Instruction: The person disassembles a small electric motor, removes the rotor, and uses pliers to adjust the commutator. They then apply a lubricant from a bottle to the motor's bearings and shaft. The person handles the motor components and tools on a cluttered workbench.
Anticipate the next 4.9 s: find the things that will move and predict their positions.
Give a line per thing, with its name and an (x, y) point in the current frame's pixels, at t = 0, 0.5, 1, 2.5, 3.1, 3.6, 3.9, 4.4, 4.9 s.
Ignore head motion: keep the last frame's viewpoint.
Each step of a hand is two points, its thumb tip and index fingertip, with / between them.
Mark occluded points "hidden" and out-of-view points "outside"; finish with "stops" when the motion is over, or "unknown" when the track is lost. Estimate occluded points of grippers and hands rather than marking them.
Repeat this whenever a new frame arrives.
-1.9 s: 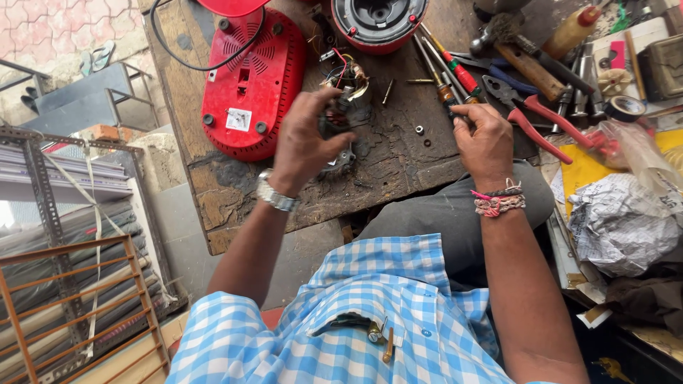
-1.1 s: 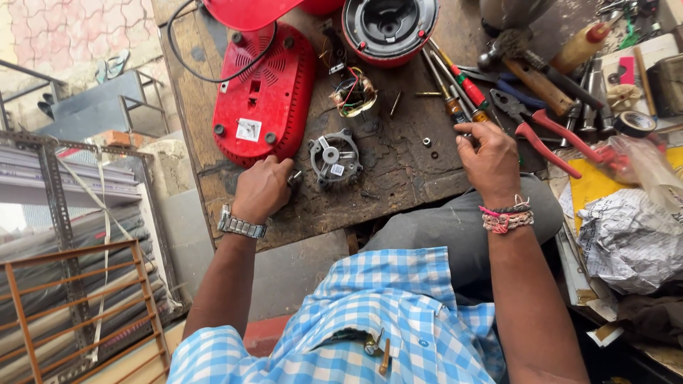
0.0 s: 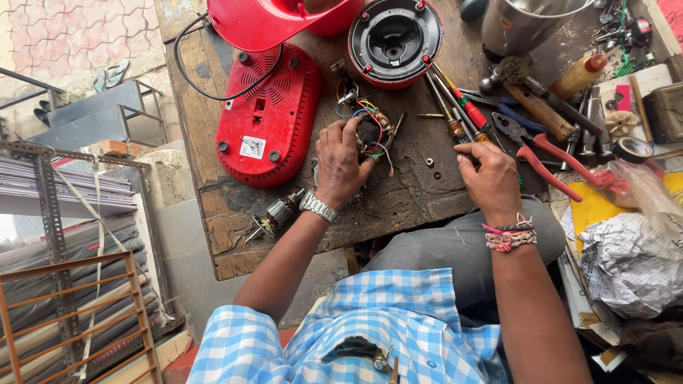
left hand: (374, 160)/(355, 116) (367, 166)/(357, 123) (370, 163)/(366, 135) (375, 171)/(380, 164) (351, 214)/(366, 207) (358, 247)/(372, 217) (358, 244)/(365, 216) (352, 226)/(358, 208) (342, 78)/(335, 88)
right hand: (460, 156)/(459, 147) (460, 157)/(459, 149) (459, 157)/(458, 149) (461, 158)/(459, 149) (462, 158)/(460, 150) (438, 166)/(441, 151) (418, 175)/(414, 166) (457, 148)/(461, 135) (444, 153)/(449, 135)

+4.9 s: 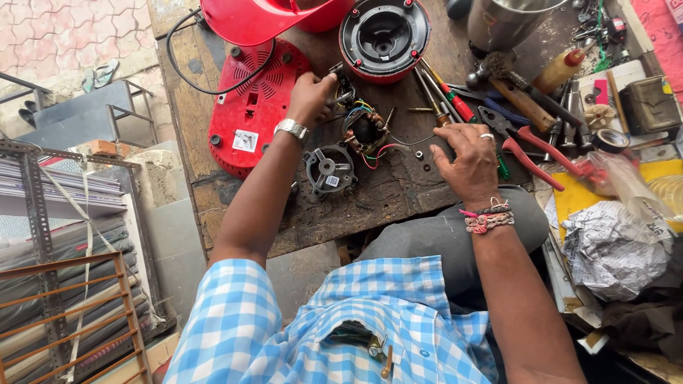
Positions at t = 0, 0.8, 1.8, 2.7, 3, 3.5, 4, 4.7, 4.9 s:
narrow metal bearing bracket: (344, 85) (340, 88) (364, 156) (373, 161) stops
oil squeeze bottle with red cap: (558, 70) (558, 70) (558, 70) (572, 66) (587, 71) (419, 173) (401, 167) stops
left hand: (333, 76)/(327, 86) (336, 72)/(324, 62) (362, 174)/(347, 160) (378, 187)/(364, 168) (377, 188)/(362, 170) (374, 188)/(359, 171) stops
right hand: (434, 148)/(439, 131) (393, 173)/(398, 135) (509, 124)/(521, 107) (557, 73)/(592, 60) (558, 83)/(609, 59) (407, 183)/(431, 152) (390, 179)/(408, 152) (389, 186)/(407, 157) (390, 185)/(407, 157)

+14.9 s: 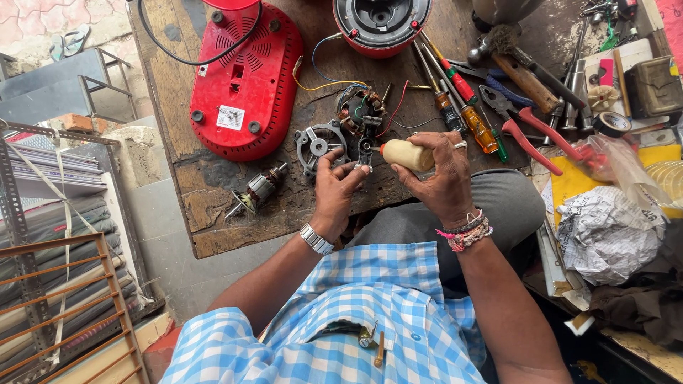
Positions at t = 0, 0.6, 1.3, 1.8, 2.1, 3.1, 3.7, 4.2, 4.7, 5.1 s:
narrow metal bearing bracket: (365, 145) (365, 145) (364, 145) (346, 133) (322, 94) (315, 79) stops
round grey metal motor end cover: (320, 147) (320, 147) (320, 147) (320, 147) (320, 147) (337, 145) (388, 154) (397, 157) (375, 145) (376, 148)
oil squeeze bottle with red cap: (408, 155) (407, 153) (407, 155) (442, 139) (442, 139) (452, 133) (469, 127) (478, 127) (434, 152) (417, 154)
left hand: (366, 169)/(342, 149) (366, 170)/(342, 150) (366, 169)/(341, 150) (342, 148)/(311, 125) (303, 86)/(273, 64) (330, 153)/(321, 137) (386, 178)/(385, 146) (385, 172)/(385, 143) (357, 140)/(374, 134) (360, 142)/(373, 143)
right hand: (394, 167)/(415, 140) (393, 165)/(415, 137) (394, 167)/(416, 139) (426, 147)/(462, 124) (427, 146)/(463, 124) (440, 139)/(477, 117) (460, 133)/(497, 114) (470, 134)/(508, 115) (420, 159)/(456, 133) (400, 165)/(430, 137)

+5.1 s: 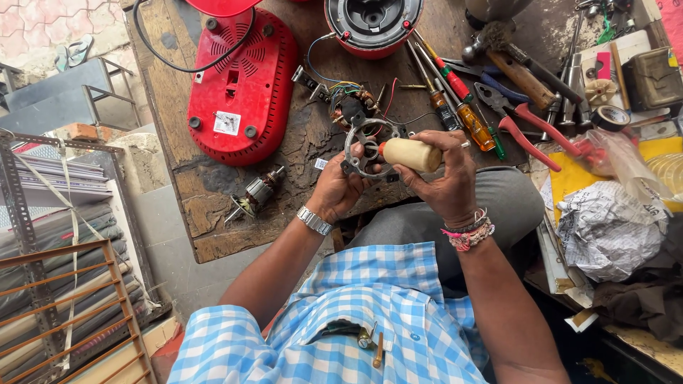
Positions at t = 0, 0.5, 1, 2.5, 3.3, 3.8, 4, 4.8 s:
oil squeeze bottle with red cap: (411, 155) (411, 154) (407, 157) (445, 140) (446, 70) (412, 97) stops
right hand: (395, 166)/(423, 137) (394, 167)/(422, 138) (392, 170)/(417, 140) (439, 144)/(473, 118) (432, 85)/(471, 49) (421, 118)/(432, 103) (381, 160)/(380, 152) (381, 162)/(386, 155)

